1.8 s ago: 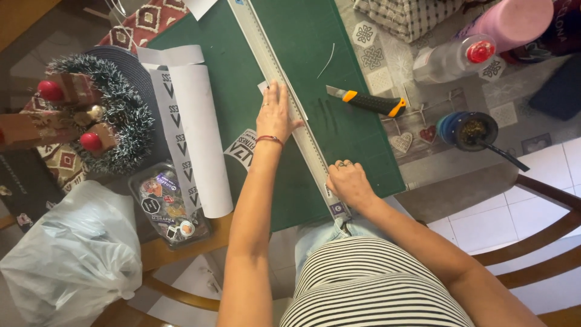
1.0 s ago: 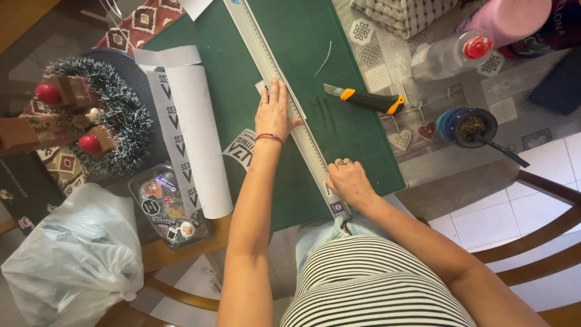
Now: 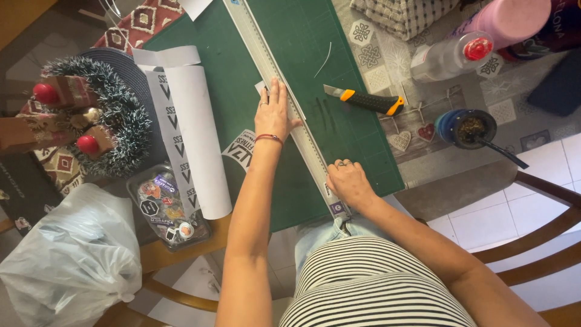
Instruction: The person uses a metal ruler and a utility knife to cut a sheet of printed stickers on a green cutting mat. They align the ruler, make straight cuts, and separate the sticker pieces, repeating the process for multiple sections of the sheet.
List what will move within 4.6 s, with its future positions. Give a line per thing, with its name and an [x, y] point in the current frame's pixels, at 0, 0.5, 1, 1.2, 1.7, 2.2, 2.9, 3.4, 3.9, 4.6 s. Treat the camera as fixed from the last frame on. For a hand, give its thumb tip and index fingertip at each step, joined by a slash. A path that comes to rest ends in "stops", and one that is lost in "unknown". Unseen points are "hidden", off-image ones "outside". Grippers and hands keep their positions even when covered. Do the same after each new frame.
black and orange utility knife: [365, 99] [365, 99] [365, 99] [364, 96] [309, 95] [304, 102] [316, 131] [326, 152] [356, 138] [356, 141]
left hand: [301, 125]/[283, 85] [302, 124]/[282, 84] [301, 126]/[281, 84] [302, 126]/[282, 84] [301, 127]/[284, 84] [296, 116]/[286, 83] [300, 122]/[285, 83] [302, 125]/[285, 82] [273, 100]/[258, 74] [260, 91]/[255, 90]
right hand: [329, 174]/[335, 177] [329, 173]/[334, 176] [350, 128]/[350, 111] [366, 108]/[359, 88] [305, 101]/[300, 78] [298, 106]/[293, 83] [314, 137]/[307, 114] [327, 159]/[320, 137] [355, 148]/[346, 124] [358, 150]/[353, 124]

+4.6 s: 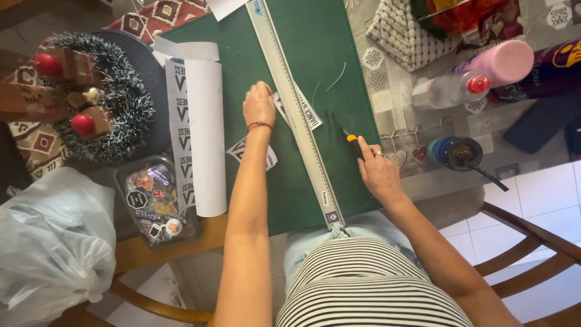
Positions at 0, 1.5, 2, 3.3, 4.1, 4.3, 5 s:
single printed sticker: [298, 109] [300, 117] [303, 107] [259, 162] [263, 145] [268, 144] outside
small stack of printed stickers: [250, 153] [250, 153] [250, 153] [248, 155] [264, 146] [269, 145] outside
left hand: [271, 96]/[267, 94] [245, 190]/[243, 184] [261, 184]/[263, 185] [240, 185]/[237, 181] [244, 168]/[239, 156] [254, 159]/[248, 147] [277, 180]/[269, 168]
right hand: [361, 161]/[359, 137] [280, 107]/[272, 104] [305, 97]/[305, 81] [270, 163]/[276, 163] [256, 149]/[250, 146] [270, 148]/[265, 141] outside

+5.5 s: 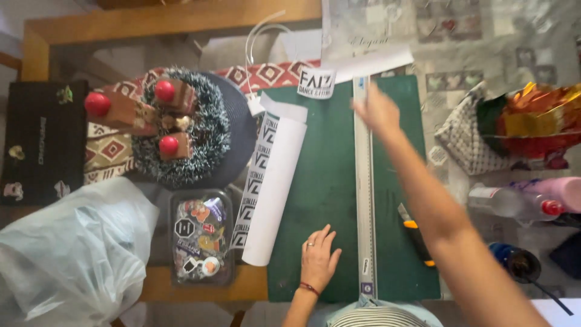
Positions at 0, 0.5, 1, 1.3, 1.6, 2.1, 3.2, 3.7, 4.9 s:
long metal ruler: [364, 186] [370, 197] [412, 191] [426, 192] [414, 206] [401, 203] [367, 210] [364, 202] [365, 187]
large printed sticker sheet: [270, 188] [271, 194] [279, 192] [313, 212] [341, 226] [348, 222] [347, 204] [354, 198] [356, 191]
curled white paper strip: [284, 109] [284, 109] [284, 109] [322, 120] [336, 129] [399, 109] stops
left hand: [339, 250]/[334, 232] [295, 209]/[278, 193] [299, 224]/[293, 204] [331, 247]/[339, 229] [362, 245]/[358, 223] [344, 237]/[338, 217] [351, 215]/[346, 206] [357, 200]/[347, 181] [348, 191]/[349, 172]
right hand: [352, 102]/[366, 91] [358, 202]/[377, 173] [394, 197]/[411, 178] [402, 209]/[413, 187] [395, 215]/[387, 195] [378, 211]/[381, 202] [360, 219]/[369, 207] [364, 217]/[367, 201] [367, 229]/[372, 233]

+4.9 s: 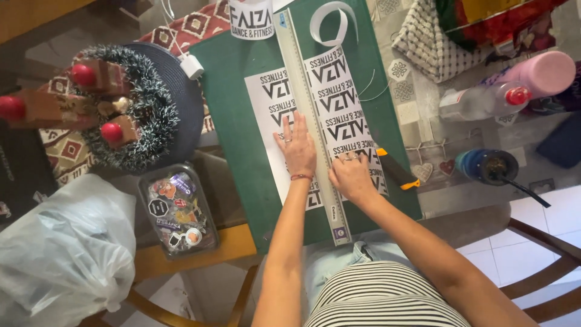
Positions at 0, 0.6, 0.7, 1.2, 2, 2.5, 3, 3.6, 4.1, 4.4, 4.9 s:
right hand: [331, 168]/[337, 171] [333, 167]/[338, 171] [334, 167]/[339, 171] [336, 169]/[341, 173] [344, 211]/[354, 204] [347, 207]/[359, 211] [348, 211]/[357, 212] [346, 211]/[352, 207] stops

